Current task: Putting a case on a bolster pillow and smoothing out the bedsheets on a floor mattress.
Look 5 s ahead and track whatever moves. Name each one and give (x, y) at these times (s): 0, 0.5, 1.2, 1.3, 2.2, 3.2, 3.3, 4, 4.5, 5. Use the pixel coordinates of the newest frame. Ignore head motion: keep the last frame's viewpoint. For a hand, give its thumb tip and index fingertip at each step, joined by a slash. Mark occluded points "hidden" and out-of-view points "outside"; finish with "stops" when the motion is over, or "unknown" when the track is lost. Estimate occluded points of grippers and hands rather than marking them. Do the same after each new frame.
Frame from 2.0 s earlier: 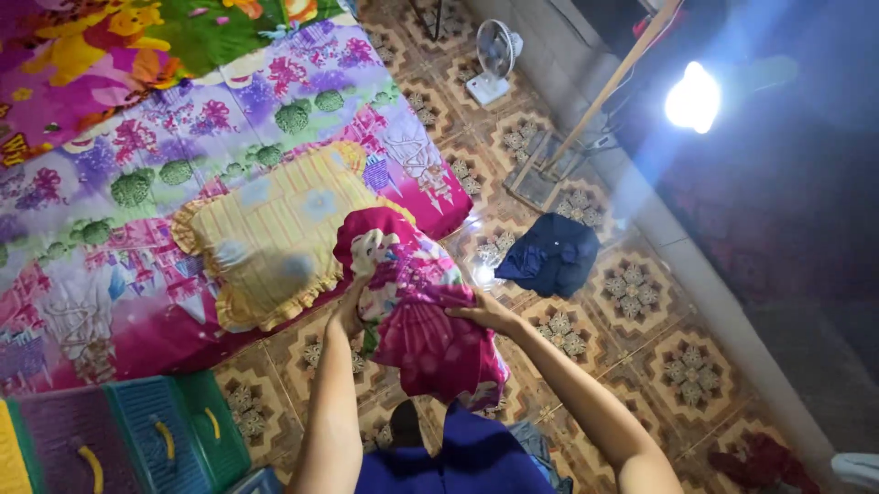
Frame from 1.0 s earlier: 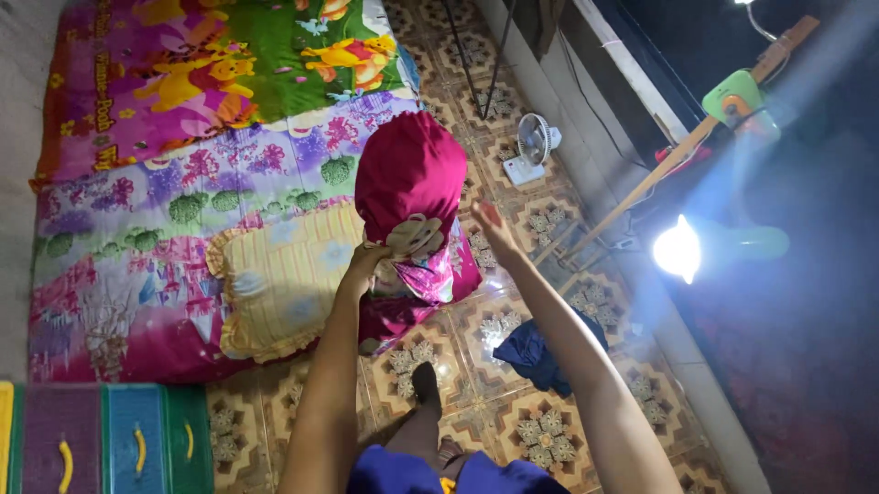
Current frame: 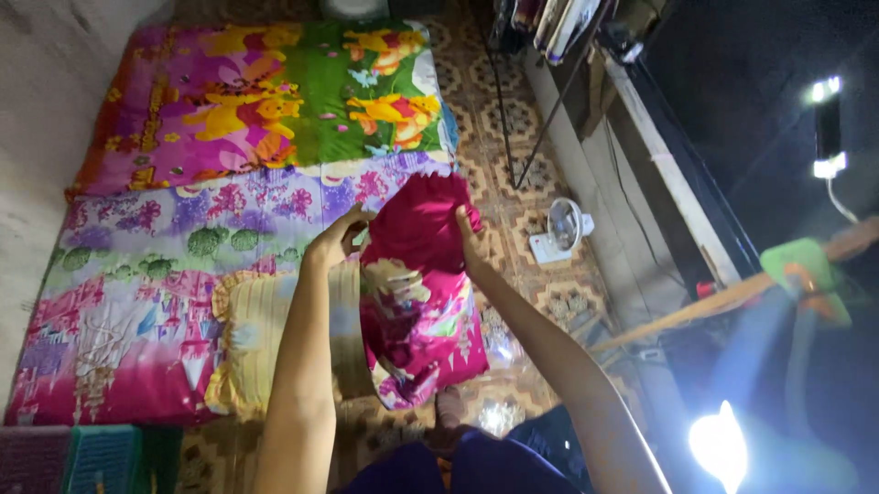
pink princess-print bolster pillow: (416, 285) (424, 237) (409, 173) (405, 175) (372, 216) (361, 144) (372, 126) (358, 118) stops
left hand: (374, 220)/(366, 213) (398, 130)/(399, 139) (376, 85)/(375, 105) (369, 87)/(366, 112) (314, 125)/(325, 150) (282, 165)/(276, 193) (295, 157)/(288, 183) (334, 148)/(328, 170) (336, 123)/(304, 127) (338, 122)/(312, 130)
right hand: (461, 211)/(487, 219) (445, 140)/(457, 148) (424, 85)/(424, 84) (418, 88)/(416, 93) (374, 145)/(358, 112) (349, 19)/(355, 9) outside (404, 30)/(398, 10) (379, 39)/(356, 11) (365, 46)/(342, 29)

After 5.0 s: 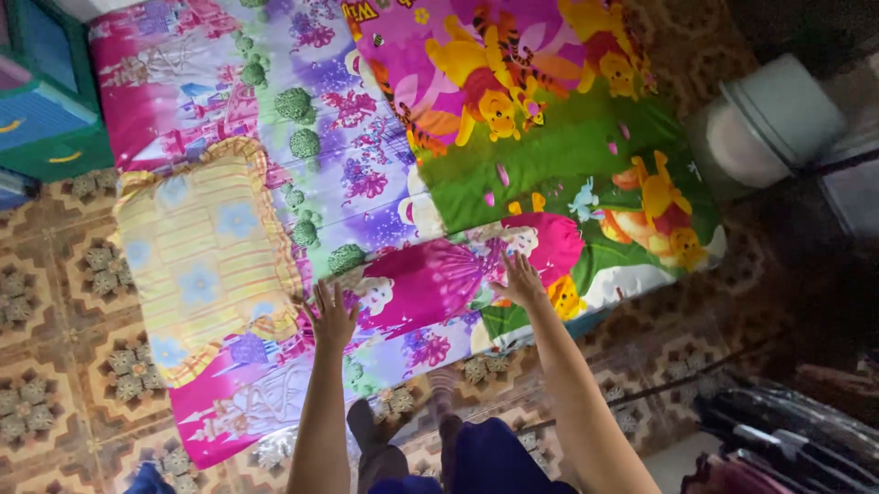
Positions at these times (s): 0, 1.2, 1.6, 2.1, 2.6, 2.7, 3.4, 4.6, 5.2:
pink princess-print bolster pillow: (448, 274) (448, 274) (448, 274) (427, 271) (424, 277) (424, 278) (427, 276) (428, 287) (429, 290)
left hand: (359, 302)/(335, 278) (396, 300)/(381, 277) (392, 288)/(378, 270) (388, 283)/(376, 265) (387, 284)/(375, 265) (388, 284)/(376, 265) (391, 284)/(378, 266) (403, 292)/(391, 275) (382, 315)/(365, 297)
right hand: (487, 285)/(503, 246) (475, 284)/(488, 254) (465, 269)/(477, 242) (459, 259)/(467, 235) (456, 260)/(465, 238) (457, 261)/(465, 239) (458, 259)/(466, 239) (442, 279)/(443, 255) (495, 276)/(493, 255)

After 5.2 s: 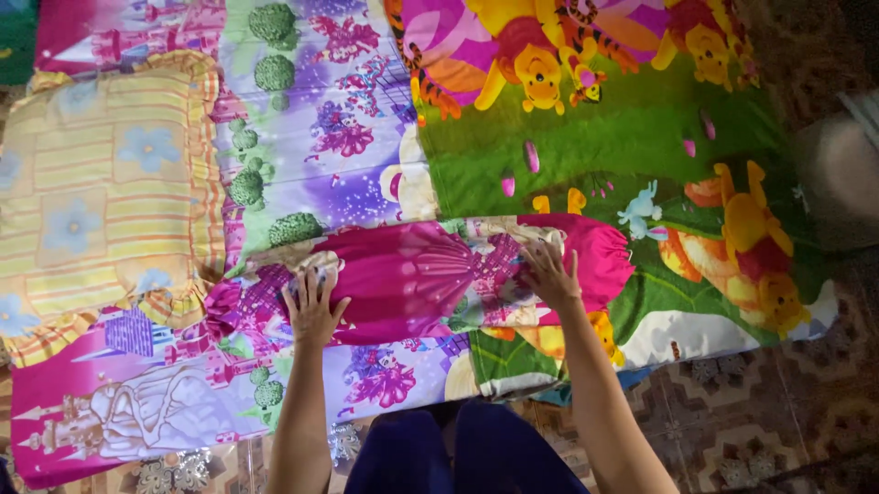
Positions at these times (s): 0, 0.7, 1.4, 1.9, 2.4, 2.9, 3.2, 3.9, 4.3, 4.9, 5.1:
pink princess-print bolster pillow: (423, 279) (423, 286) (417, 288) (415, 290) (418, 284) (414, 288) (410, 280) (403, 272) (406, 272) (406, 281) (408, 281)
left hand: (349, 300)/(329, 268) (378, 294)/(362, 264) (228, 316)/(223, 324) (376, 287)/(366, 263) (282, 309)/(260, 285) (377, 287)/(368, 259) (326, 299)/(319, 275) (341, 256)/(323, 238) (312, 281)/(291, 262) (286, 285)/(298, 255) (358, 288)/(340, 269)
right hand: (520, 278)/(521, 249) (441, 293)/(442, 263) (589, 268)/(597, 265) (453, 274)/(457, 247) (550, 280)/(564, 253) (427, 286)/(429, 252) (459, 280)/(456, 255) (432, 241)/(453, 219) (470, 254)/(484, 237) (419, 260)/(438, 230) (402, 276)/(414, 249)

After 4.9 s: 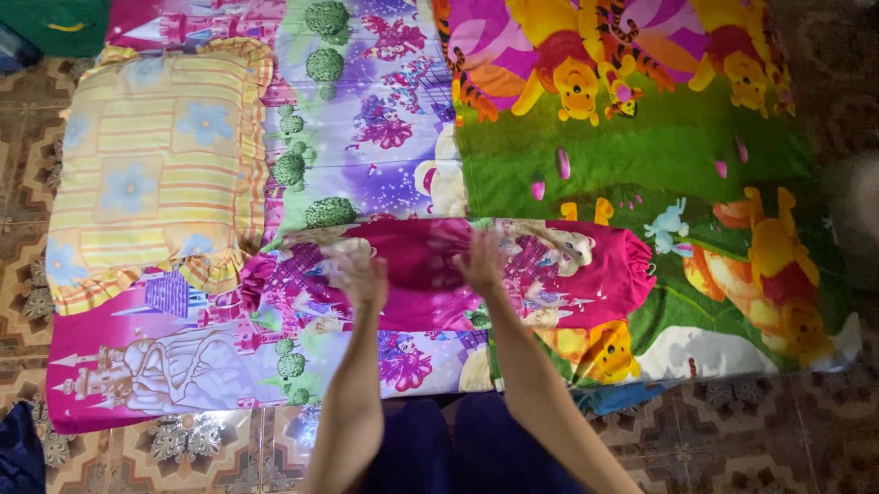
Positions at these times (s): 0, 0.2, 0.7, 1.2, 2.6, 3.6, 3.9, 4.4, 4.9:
pink princess-print bolster pillow: (445, 274) (445, 275) (447, 274) (455, 283) (446, 280) (443, 280) (460, 286) (444, 282) (442, 281)
left hand: (328, 268)/(340, 240) (395, 277)/(378, 258) (337, 277)/(320, 256) (383, 263)/(362, 237) (348, 280)/(336, 257) (233, 306)/(230, 310) (276, 277)/(259, 271) (299, 273)/(269, 260) (289, 273)/(253, 268)
right hand: (457, 255)/(478, 227) (439, 269)/(451, 244) (501, 269)/(511, 248) (453, 266)/(463, 237) (486, 268)/(495, 243) (537, 271)/(558, 247) (523, 268)/(538, 244) (556, 268)/(569, 243) (587, 258)/(611, 248)

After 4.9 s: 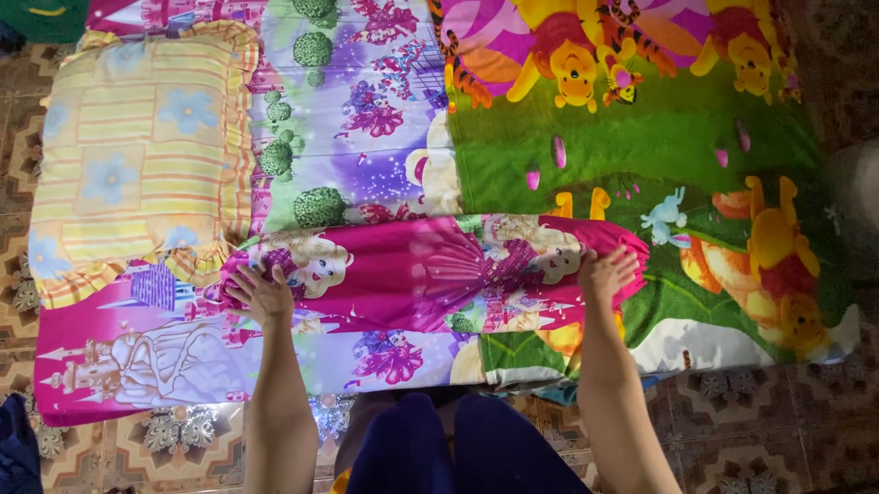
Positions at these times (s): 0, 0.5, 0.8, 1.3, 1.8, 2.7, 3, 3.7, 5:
pink princess-print bolster pillow: (437, 273) (438, 274) (439, 275) (458, 282) (477, 286) (471, 287) (462, 283) stops
left hand: (281, 263)/(245, 257) (384, 277)/(373, 247) (306, 263)/(293, 243) (296, 269)/(292, 266) (277, 265)/(302, 264) (293, 251)/(291, 254) (279, 256)/(247, 252) (341, 269)/(329, 244) (271, 261)/(241, 259)
right hand: (585, 251)/(610, 240) (439, 278)/(443, 246) (468, 263)/(473, 238) (439, 264)/(452, 234) (404, 276)/(422, 241) (402, 276)/(413, 243) (450, 262)/(453, 237) (446, 272)/(450, 245) (551, 275)/(563, 251)

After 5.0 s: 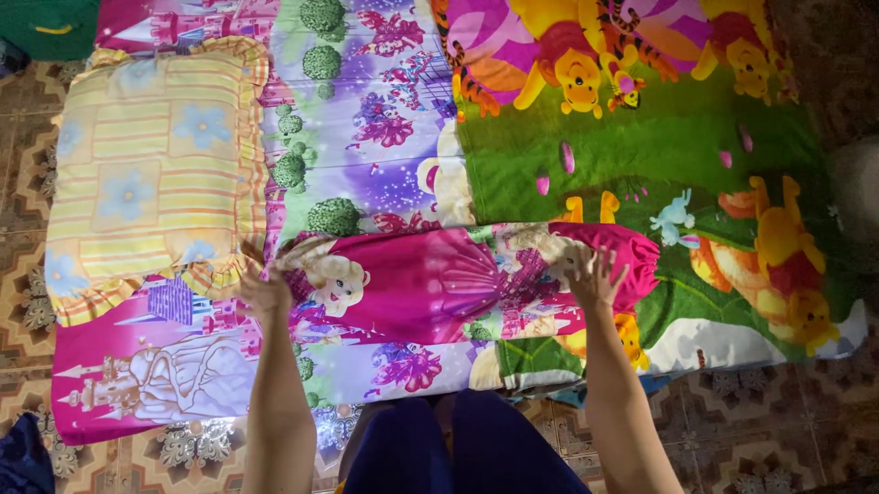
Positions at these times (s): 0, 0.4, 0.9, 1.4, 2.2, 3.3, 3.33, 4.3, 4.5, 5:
left hand: (282, 262)/(250, 260) (366, 261)/(351, 245) (342, 278)/(327, 251) (281, 268)/(242, 261) (342, 278)/(328, 251) (331, 248)/(314, 230) (329, 249)/(312, 230) (322, 256)/(310, 259) (293, 260)/(274, 265) (349, 260)/(336, 247)
right hand: (562, 268)/(573, 245) (476, 259)/(488, 235) (483, 277)/(486, 246) (543, 261)/(564, 236) (468, 266)/(469, 245) (425, 249)/(436, 227) (430, 250)/(440, 228) (422, 268)/(431, 248) (441, 267)/(448, 249) (435, 267)/(449, 241)

